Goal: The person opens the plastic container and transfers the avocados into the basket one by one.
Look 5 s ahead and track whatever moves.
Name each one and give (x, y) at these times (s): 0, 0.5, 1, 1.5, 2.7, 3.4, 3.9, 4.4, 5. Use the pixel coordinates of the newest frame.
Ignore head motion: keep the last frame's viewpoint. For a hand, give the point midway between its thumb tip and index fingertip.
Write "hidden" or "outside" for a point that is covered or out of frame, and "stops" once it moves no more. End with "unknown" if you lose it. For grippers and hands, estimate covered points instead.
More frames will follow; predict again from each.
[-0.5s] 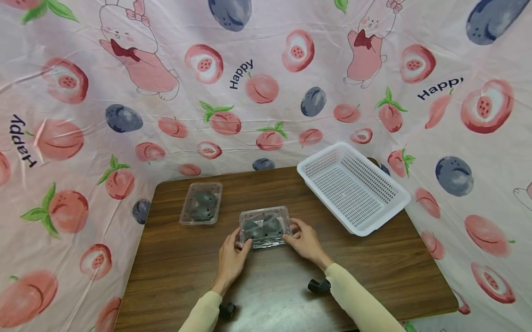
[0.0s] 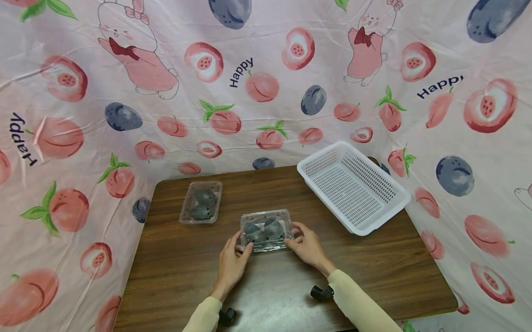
right hand: (278, 231) (279, 231) (280, 232) (282, 237) (282, 240) stops

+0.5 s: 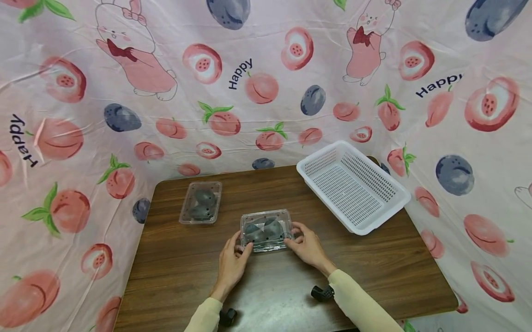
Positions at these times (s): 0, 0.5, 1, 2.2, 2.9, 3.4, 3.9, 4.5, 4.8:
left hand: (238, 236) (239, 238) (246, 240) (247, 240) (247, 239) (246, 238) (243, 238) (243, 245) (245, 247)
right hand: (278, 231) (279, 232) (281, 237) (282, 240) stops

